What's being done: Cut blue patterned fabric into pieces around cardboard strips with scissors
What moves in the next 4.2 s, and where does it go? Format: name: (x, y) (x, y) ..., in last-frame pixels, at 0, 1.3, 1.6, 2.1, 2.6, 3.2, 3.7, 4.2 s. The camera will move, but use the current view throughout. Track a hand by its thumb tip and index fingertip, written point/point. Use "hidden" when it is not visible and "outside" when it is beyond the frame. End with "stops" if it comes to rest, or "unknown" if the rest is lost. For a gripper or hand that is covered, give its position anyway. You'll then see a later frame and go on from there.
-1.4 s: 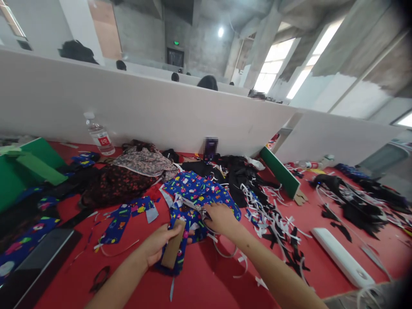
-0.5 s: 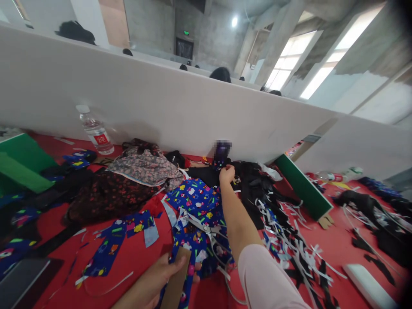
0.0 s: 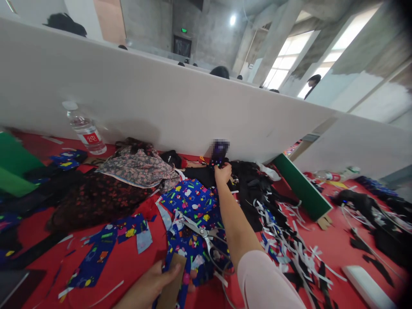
large metal scissors: (203, 233) (203, 233) (203, 233) (203, 233) (210, 235) (243, 269) (238, 285) (233, 305)
brown cardboard strip: (172, 282) (168, 295) (167, 296) (165, 301) (169, 305) outside outside outside
small piece of blue patterned fabric: (180, 285) (174, 305) outside outside outside outside outside outside
left hand: (183, 259)/(185, 265) (183, 264)/(183, 262) (185, 270)/(184, 266) (183, 274)/(185, 273) (184, 280)/(186, 274) (185, 298)/(191, 287) (186, 308)/(188, 300) (186, 306)/(187, 299)

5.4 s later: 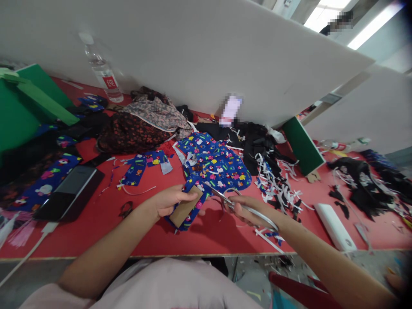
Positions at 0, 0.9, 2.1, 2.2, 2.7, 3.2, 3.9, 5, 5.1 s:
large metal scissors: (230, 203) (226, 201) (221, 200) stops
brown cardboard strip: (185, 207) (186, 209) (187, 212) (187, 211) (187, 212) (187, 215) stops
small piece of blue patterned fabric: (190, 211) (191, 213) (191, 217) (191, 217) (191, 217) (191, 220) stops
left hand: (200, 195)/(202, 196) (202, 198)/(203, 199) (204, 202)/(205, 202) (204, 202)/(205, 203) (203, 202)/(205, 202) (203, 205)/(208, 204) (203, 206)/(207, 205) stops
right hand: (233, 205)/(232, 214) (229, 207)/(224, 210) (227, 208)/(221, 213) (227, 207)/(221, 213) (227, 207)/(226, 215) (225, 207)/(219, 211) (222, 206)/(218, 211) (225, 213)/(221, 215) (225, 212)/(220, 213)

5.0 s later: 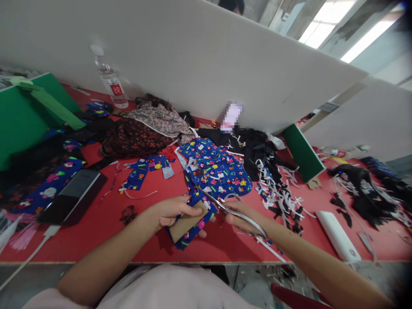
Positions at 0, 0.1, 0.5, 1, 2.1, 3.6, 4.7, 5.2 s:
large metal scissors: (220, 206) (220, 206) (220, 205) (222, 182) (224, 186) (226, 214) stops
brown cardboard strip: (188, 221) (188, 222) (188, 223) (192, 207) (203, 219) (182, 178) stops
small piece of blue patterned fabric: (192, 227) (193, 227) (193, 228) (196, 211) (200, 224) (187, 183) stops
left hand: (204, 212)/(208, 214) (203, 212)/(208, 214) (204, 214)/(206, 216) (202, 196)/(204, 197) (203, 227)/(214, 195) (191, 184)/(188, 169) (192, 187)/(190, 172) (192, 188)/(189, 173)
right hand: (227, 219)/(222, 221) (226, 218)/(221, 219) (225, 209)/(220, 216) (212, 197)/(215, 185) (217, 204)/(216, 188) (229, 221)/(221, 225) (229, 217)/(218, 228) (229, 214)/(219, 228)

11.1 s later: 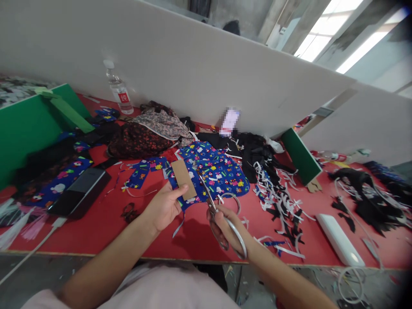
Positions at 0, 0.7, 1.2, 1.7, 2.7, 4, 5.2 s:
large metal scissors: (214, 209) (215, 209) (215, 210) (215, 210) (215, 207) hidden (234, 175)
brown cardboard strip: (183, 179) (183, 179) (183, 180) (184, 179) (186, 182) (199, 208) (185, 199)
small piece of blue patterned fabric: (188, 185) (188, 184) (188, 185) (189, 184) (192, 185) (202, 214) (186, 204)
left hand: (190, 186)/(189, 173) (190, 186)/(188, 171) (190, 186)/(188, 171) (191, 186)/(188, 171) (193, 188)/(191, 173) (203, 218)/(206, 200) (188, 206)/(192, 192)

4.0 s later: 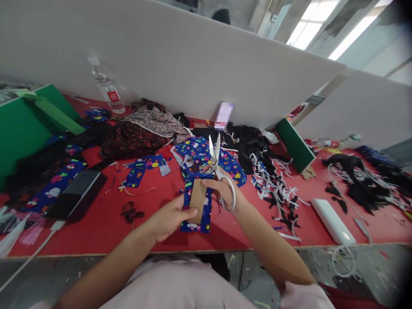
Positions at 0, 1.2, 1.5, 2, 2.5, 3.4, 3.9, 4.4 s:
brown cardboard strip: (197, 202) (183, 194) (184, 195) (192, 195) (192, 191) (195, 200) (238, 180) (240, 173)
small piece of blue patterned fabric: (200, 207) (185, 199) (185, 200) (192, 200) (186, 193) (187, 181) (227, 181) (226, 181)
left hand: (202, 210)/(204, 194) (186, 200)/(190, 187) (185, 200)/(191, 189) (189, 200)/(193, 196) (188, 194)/(189, 186) (187, 181)/(188, 175) (197, 218)/(190, 188) (250, 223)/(251, 209)

